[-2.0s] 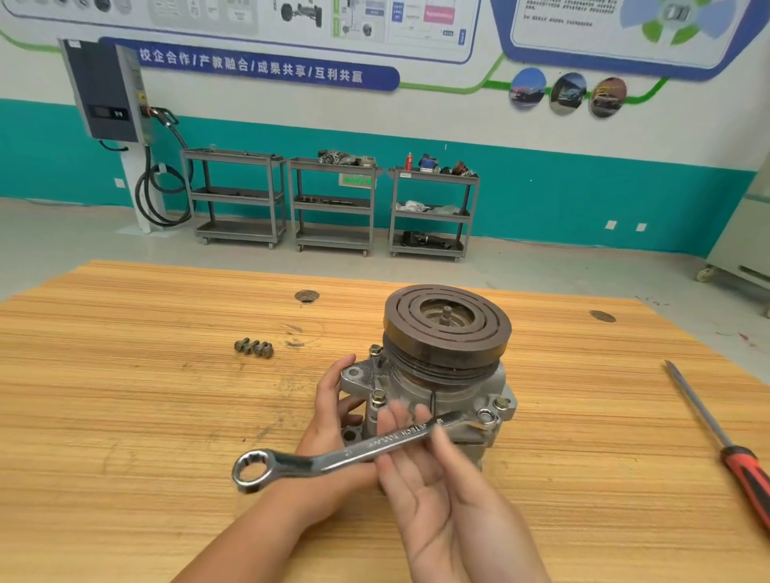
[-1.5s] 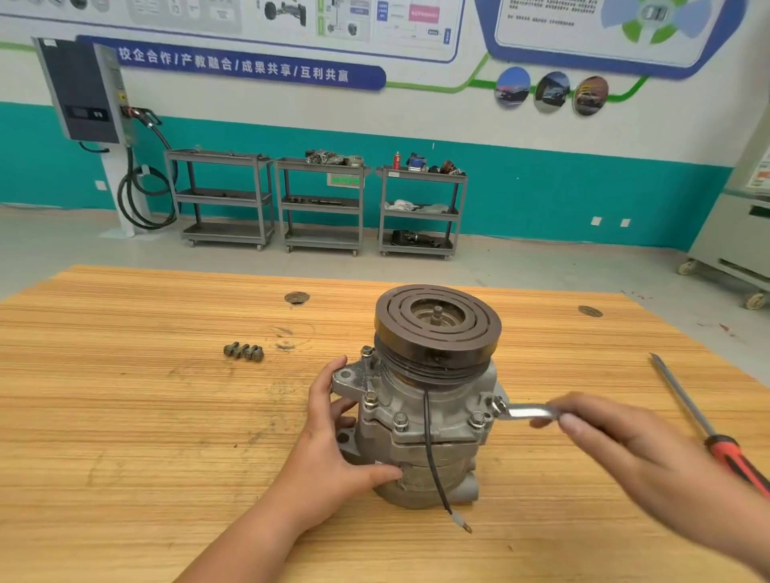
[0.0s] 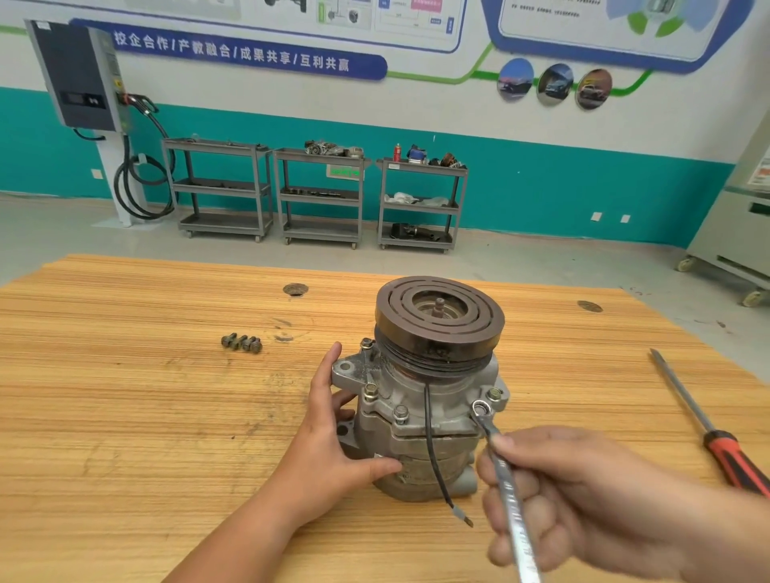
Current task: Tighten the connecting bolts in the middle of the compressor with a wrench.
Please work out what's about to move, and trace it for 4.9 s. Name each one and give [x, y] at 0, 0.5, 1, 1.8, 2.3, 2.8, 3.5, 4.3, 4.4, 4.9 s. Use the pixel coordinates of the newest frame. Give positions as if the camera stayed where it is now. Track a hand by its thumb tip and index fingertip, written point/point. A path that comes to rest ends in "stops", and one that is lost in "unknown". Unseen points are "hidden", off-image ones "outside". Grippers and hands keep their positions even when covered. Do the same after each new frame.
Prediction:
chrome offset ring wrench: [514, 511] [371, 457] [591, 395] [546, 361] [458, 514] [434, 511] [556, 352] [508, 515] [461, 506] [379, 380]
left hand: [401, 464]/[333, 345] [396, 427]/[336, 343] [399, 460]/[330, 345] [403, 465]/[334, 341] [404, 464]/[335, 341] [407, 465]/[337, 339] [402, 464]/[330, 342] [408, 465]/[334, 340] stops
right hand: [483, 443]/[492, 484] [419, 410]/[387, 405] [556, 402]/[535, 410] [507, 379]/[509, 400] [459, 430]/[445, 474] outside/[404, 461] [523, 377]/[496, 380] [470, 442]/[486, 491] [455, 411]/[457, 454] [458, 374]/[424, 360]

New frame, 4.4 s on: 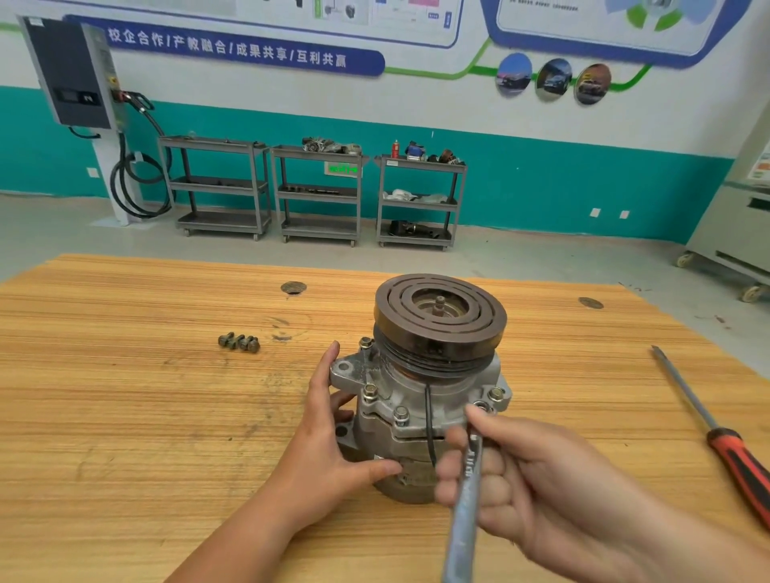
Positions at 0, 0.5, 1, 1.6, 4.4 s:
chrome offset ring wrench: [464, 511] [378, 380] [566, 500] [547, 335] hidden
gray metal compressor with pulley: [430, 391] [424, 389] [424, 390] [424, 390] [413, 390]
right hand: [457, 412]/[459, 457] [459, 374]/[425, 360] [560, 508]/[499, 443] [521, 369]/[498, 371] unknown

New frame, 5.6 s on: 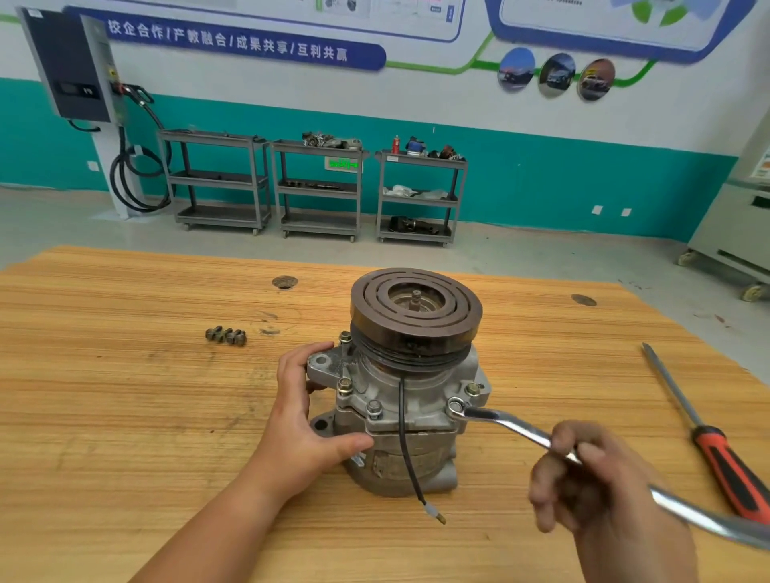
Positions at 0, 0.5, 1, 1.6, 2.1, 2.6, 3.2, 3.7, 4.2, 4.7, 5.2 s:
chrome offset ring wrench: [596, 466] [545, 476] [471, 489] [548, 357] [527, 353] [564, 383] [521, 518] [449, 518] [571, 364] [537, 364] [533, 505]

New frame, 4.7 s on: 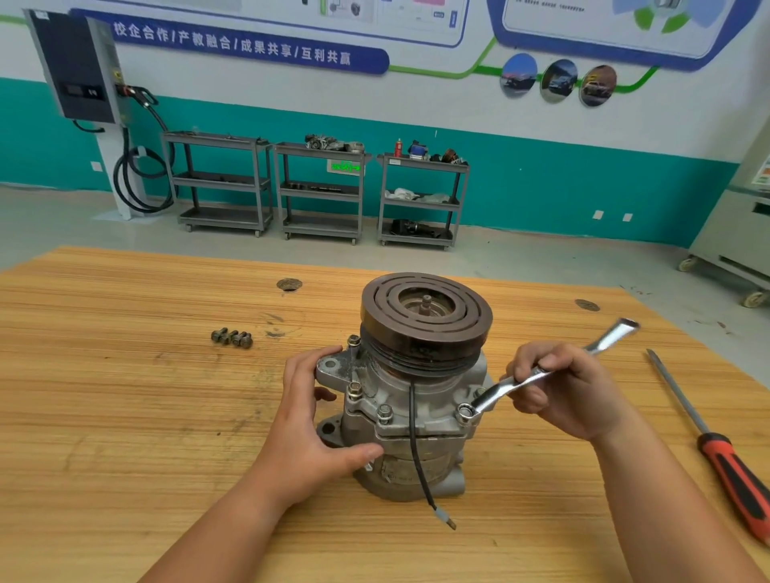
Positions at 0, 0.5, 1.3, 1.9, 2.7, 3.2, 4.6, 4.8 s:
chrome offset ring wrench: [547, 369] [546, 511] [604, 420] [597, 415] [522, 521] [568, 374] [547, 512] [636, 417]
right hand: [542, 360]/[516, 375] [480, 550]/[469, 495] [611, 445]/[524, 416] [577, 408]/[525, 411] [460, 568]/[441, 572] [552, 367]/[513, 381] [512, 463]/[465, 451] [618, 396]/[583, 375]

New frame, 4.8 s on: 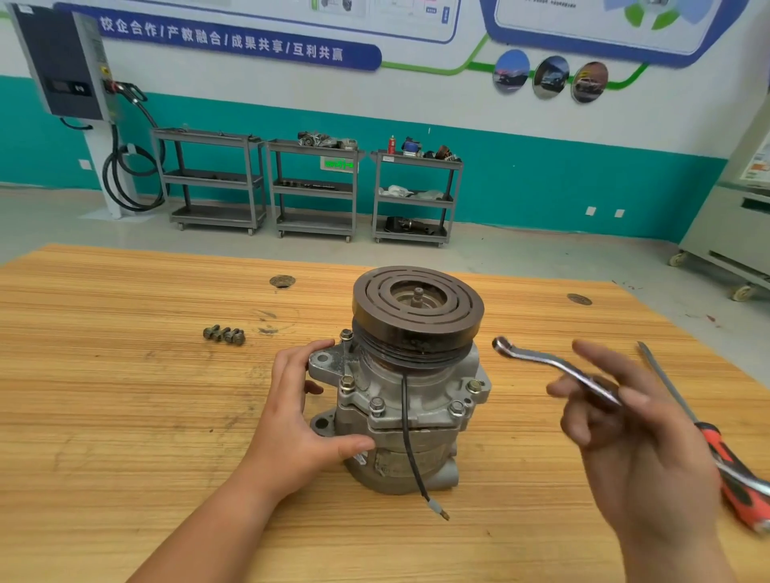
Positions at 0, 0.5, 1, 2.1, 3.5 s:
chrome offset ring wrench: [626, 405] [546, 348] [594, 416] [599, 398] [541, 352]
right hand: [608, 385]/[574, 365] [523, 348]/[491, 357] [559, 411]/[510, 403] [540, 398]/[492, 389] [512, 351]/[483, 365]

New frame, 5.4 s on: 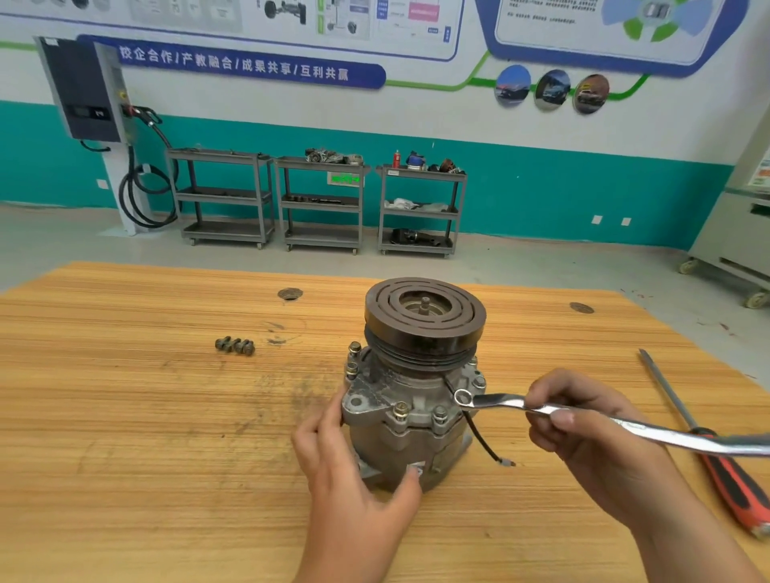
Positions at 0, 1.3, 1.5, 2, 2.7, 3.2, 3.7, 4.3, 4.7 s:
chrome offset ring wrench: [611, 424] [580, 384] [603, 432] [613, 424] [592, 358] [524, 330] [515, 342] [538, 466] [549, 347]
gray metal compressor with pulley: [415, 388] [404, 394] [399, 391] stops
left hand: [411, 467]/[355, 393] [362, 310]/[396, 311] [325, 299]/[386, 327] [393, 438]/[347, 325] [385, 438]/[333, 316] [373, 429]/[331, 322] stops
right hand: [547, 426]/[528, 417] [533, 397]/[517, 390] [526, 408]/[510, 402] [551, 407]/[536, 377] [546, 380]/[533, 363] [510, 350]/[496, 350] [506, 355]/[496, 356] [481, 463]/[480, 417] [537, 357]/[510, 365]

